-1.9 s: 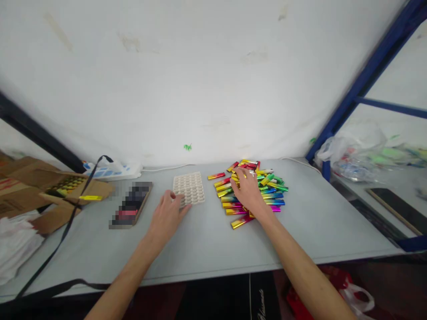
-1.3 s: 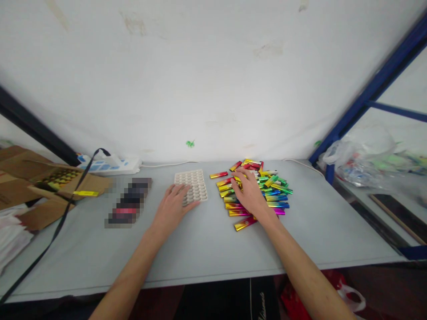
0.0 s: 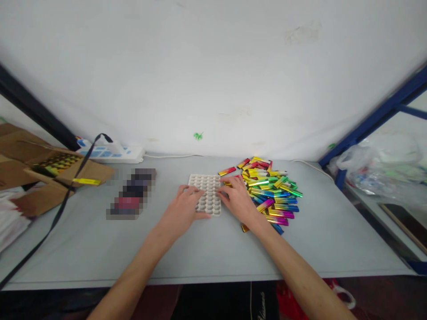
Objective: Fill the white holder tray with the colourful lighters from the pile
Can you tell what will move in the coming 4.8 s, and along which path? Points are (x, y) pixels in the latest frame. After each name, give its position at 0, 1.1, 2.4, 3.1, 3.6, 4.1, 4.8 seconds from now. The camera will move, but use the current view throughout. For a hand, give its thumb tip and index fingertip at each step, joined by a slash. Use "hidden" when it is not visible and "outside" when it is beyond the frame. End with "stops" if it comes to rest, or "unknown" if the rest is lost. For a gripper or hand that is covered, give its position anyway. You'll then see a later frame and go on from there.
white holder tray: (205, 195) (197, 190) (208, 208) (209, 219) stops
red and gold lighter: hidden hidden (224, 176) (231, 181) (201, 192) (192, 189) (190, 191)
red and gold lighter: (228, 171) (228, 171) (228, 171) (228, 171) (228, 171) (228, 171) (239, 171)
left hand: (207, 215)/(206, 195) (194, 209)/(197, 192) (210, 232)/(208, 208) (211, 241)/(206, 216) stops
right hand: (218, 193)/(216, 193) (234, 179)/(232, 177) (223, 170)/(217, 176) (222, 175)/(229, 189) (194, 188)/(203, 195) (187, 191)/(194, 193) (249, 165)/(246, 163)

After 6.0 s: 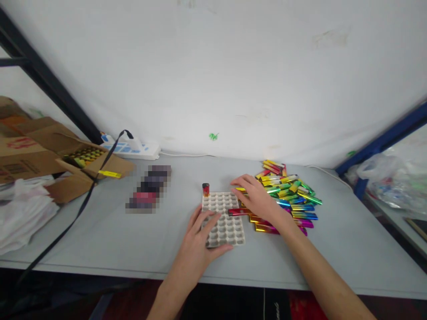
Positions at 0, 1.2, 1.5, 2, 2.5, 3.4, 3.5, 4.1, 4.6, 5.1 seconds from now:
red and gold lighter: (239, 212) (244, 186) (242, 190) (240, 190) (228, 194) (206, 193) stops
red and gold lighter: (244, 183) (244, 183) (244, 183) (244, 183) (244, 183) (244, 183) (244, 183) (241, 176) (248, 178) (247, 190)
right hand: (234, 189)/(230, 186) (233, 179)/(239, 194) (232, 183)/(240, 198) (228, 185)/(235, 198) (220, 197)/(224, 201) (205, 201)/(208, 196) (213, 200)/(215, 194) (245, 179)/(245, 177) (248, 171)/(247, 174) (235, 187)/(244, 199)

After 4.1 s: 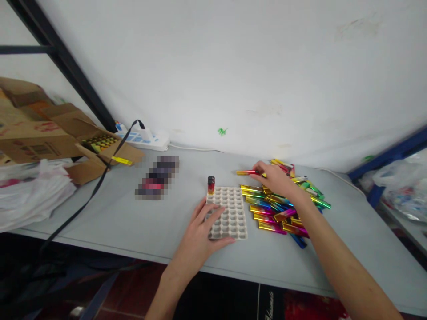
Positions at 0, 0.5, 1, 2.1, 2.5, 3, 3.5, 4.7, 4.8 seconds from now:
red and gold lighter: (247, 172) (255, 174) (252, 186) (223, 190) (211, 189) stops
red and gold lighter: hidden hidden hidden (280, 168) (280, 168) (280, 166) (280, 165) (249, 178) (249, 182)
right hand: (251, 176)/(251, 174) (256, 167)/(254, 171) (241, 182)/(249, 195) (215, 191)/(216, 193) (210, 193)/(211, 193) (275, 163)/(274, 166) (280, 173)/(281, 176) (239, 174)/(244, 191) (237, 178)/(245, 194)

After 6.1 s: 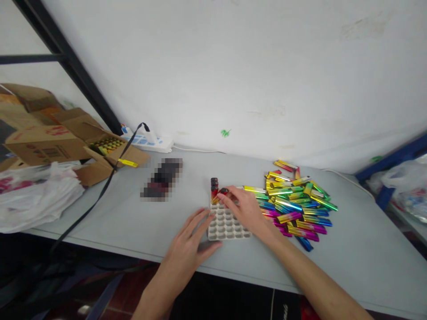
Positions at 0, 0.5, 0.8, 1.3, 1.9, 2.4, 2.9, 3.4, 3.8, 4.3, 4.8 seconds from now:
red and gold lighter: (285, 165) (285, 165) (285, 165) (284, 164) (282, 169) (254, 172) (240, 189) (238, 193) (227, 194) (220, 199) (214, 196)
left hand: (216, 240)/(216, 217) (217, 236)/(219, 219) (218, 235)/(220, 214) (217, 231)/(219, 210) (216, 232)/(218, 212) (216, 233)/(218, 212) (220, 236)/(220, 213) stops
right hand: (218, 195)/(222, 202) (212, 200)/(214, 198) (219, 199)/(223, 195) (286, 165)/(285, 166) (285, 171)/(285, 171) (253, 166)/(250, 172) (228, 184)/(236, 199) (226, 187)/(234, 201) (223, 192)/(226, 193) (214, 201)/(214, 200) (237, 186)/(240, 189)

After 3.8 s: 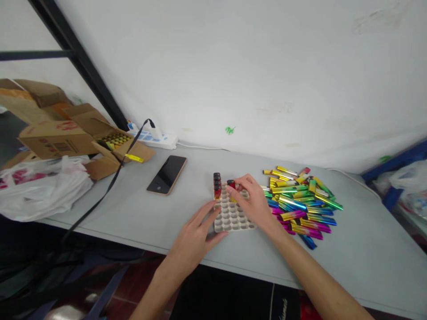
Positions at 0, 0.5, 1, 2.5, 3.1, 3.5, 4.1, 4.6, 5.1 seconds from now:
white holder tray: (234, 208) (233, 207) (234, 206) (234, 198) stops
red and gold lighter: (232, 190) (224, 195) (218, 190) stops
red and gold lighter: (304, 172) (304, 172) (304, 172) (303, 172) (289, 165) (255, 182) (248, 186) (227, 196) (222, 193)
left hand: (223, 231)/(224, 209) (222, 231)/(223, 210) (223, 230)/(224, 208) (220, 219)/(220, 201) (222, 221)/(220, 202) (222, 226)/(223, 204) (218, 230)/(222, 215) (216, 228)/(222, 216) (217, 225)/(224, 217)
right hand: (228, 188)/(230, 189) (218, 196)/(218, 196) (241, 182)/(244, 186) (308, 166)/(313, 167) (286, 163)/(281, 165) (244, 176)/(250, 191) (235, 181)/(243, 193) (224, 193)/(230, 203) (218, 196)/(219, 196)

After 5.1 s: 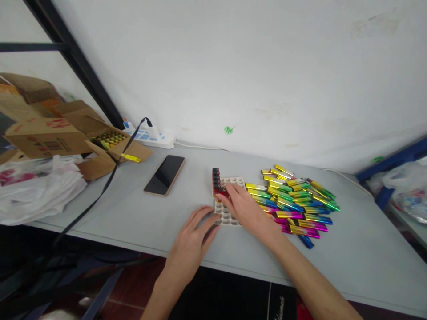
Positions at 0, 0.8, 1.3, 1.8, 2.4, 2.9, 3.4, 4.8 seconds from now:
red and gold lighter: hidden hidden hidden (294, 172) (283, 157) (258, 179) (254, 192) (219, 198)
right hand: (217, 197)/(218, 196) (221, 200)/(223, 190) (292, 174)/(292, 176) (289, 178)/(289, 174) (286, 158)/(275, 154) (252, 174)/(249, 186) (241, 188)/(248, 202) (216, 203)/(219, 202)

